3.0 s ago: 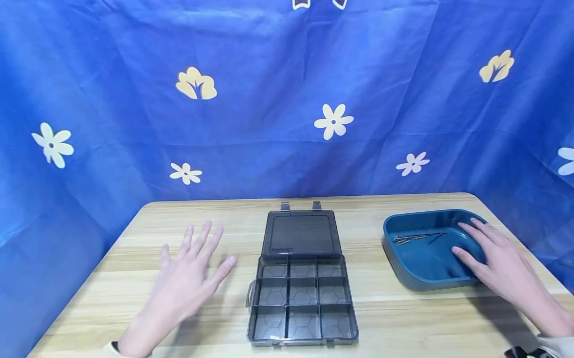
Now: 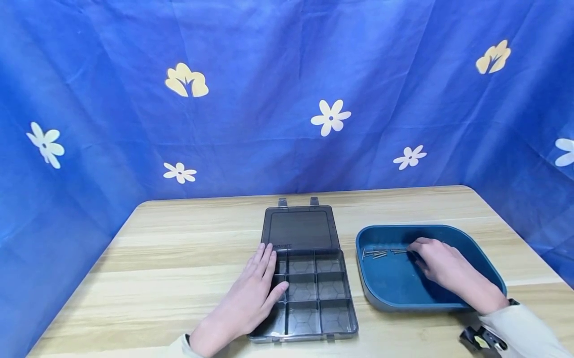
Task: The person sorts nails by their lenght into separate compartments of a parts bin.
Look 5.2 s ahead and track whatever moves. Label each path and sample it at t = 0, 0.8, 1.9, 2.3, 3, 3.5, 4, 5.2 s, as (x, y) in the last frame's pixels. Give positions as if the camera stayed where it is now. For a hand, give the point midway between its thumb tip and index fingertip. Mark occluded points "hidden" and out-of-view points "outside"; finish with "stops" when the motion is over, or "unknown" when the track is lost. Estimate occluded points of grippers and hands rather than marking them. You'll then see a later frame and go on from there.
right hand: (398, 258) (413, 271) (396, 261) (390, 263) (386, 263) (365, 275) (337, 301) (322, 321)

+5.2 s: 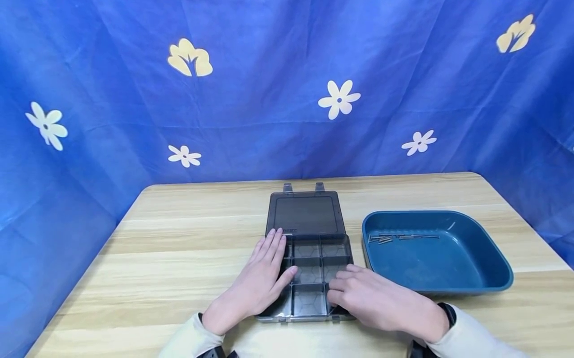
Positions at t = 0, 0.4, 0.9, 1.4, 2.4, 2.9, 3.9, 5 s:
long steel nail: (427, 237) (427, 237) (427, 237) (427, 237) (427, 237) (427, 237) (421, 245) (401, 237)
right hand: (325, 305) (326, 294) (375, 256) (405, 236) (411, 243) (410, 245) (419, 254) (392, 245)

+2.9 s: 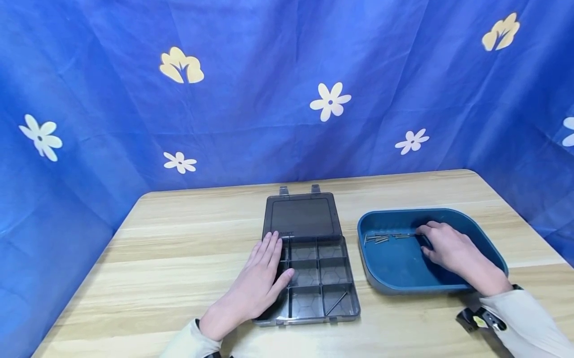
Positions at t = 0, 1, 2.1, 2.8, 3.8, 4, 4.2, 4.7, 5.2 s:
long steel nail: (416, 235) (414, 243) (393, 236) (333, 290) (331, 297) (332, 299) stops
right hand: (406, 243) (414, 252) (386, 244) (326, 292) (321, 293) (323, 291) (333, 271) (393, 228) (398, 235)

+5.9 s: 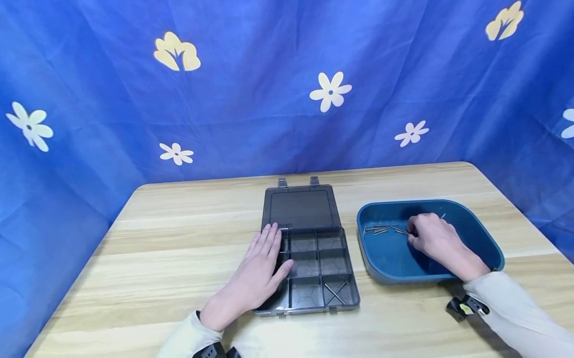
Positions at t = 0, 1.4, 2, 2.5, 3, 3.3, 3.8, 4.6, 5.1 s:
long steel nail: (403, 232) hidden (342, 297) hidden hidden hidden hidden (342, 299) (342, 299)
right hand: (397, 237) (362, 262) (341, 285) (333, 291) (334, 294) (334, 294) (328, 296) (380, 225) (378, 223)

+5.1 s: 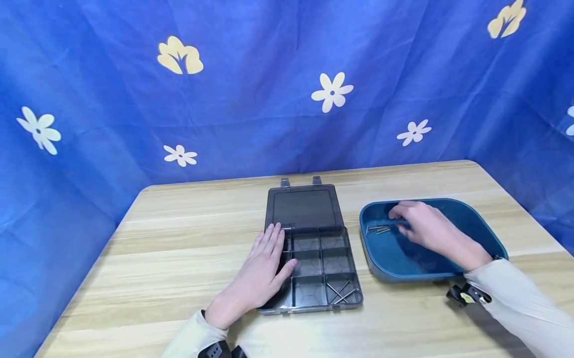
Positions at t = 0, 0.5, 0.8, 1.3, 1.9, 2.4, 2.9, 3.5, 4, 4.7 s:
long steel nail: (386, 226) (386, 226) (383, 227) (389, 234) (404, 231) (370, 261) (338, 290) (342, 291) stops
right hand: (381, 222) (379, 229) (379, 232) (392, 239) (384, 233) (348, 264) (329, 283) (328, 286) (340, 258) (386, 232)

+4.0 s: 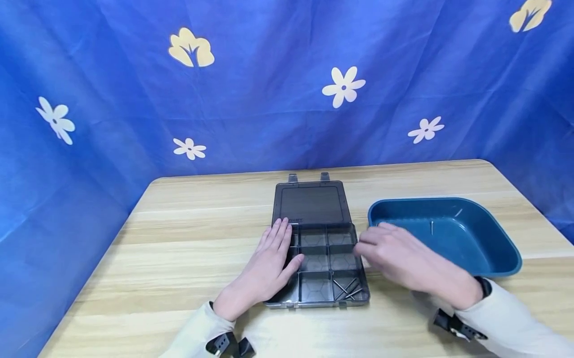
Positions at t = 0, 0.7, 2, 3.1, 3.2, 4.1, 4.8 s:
long steel nail: (395, 236) (395, 236) (398, 244) (395, 235) (394, 235) (341, 281) (347, 280)
right hand: (348, 255) (395, 231) (392, 242) (387, 236) (383, 239) (343, 278) (385, 228)

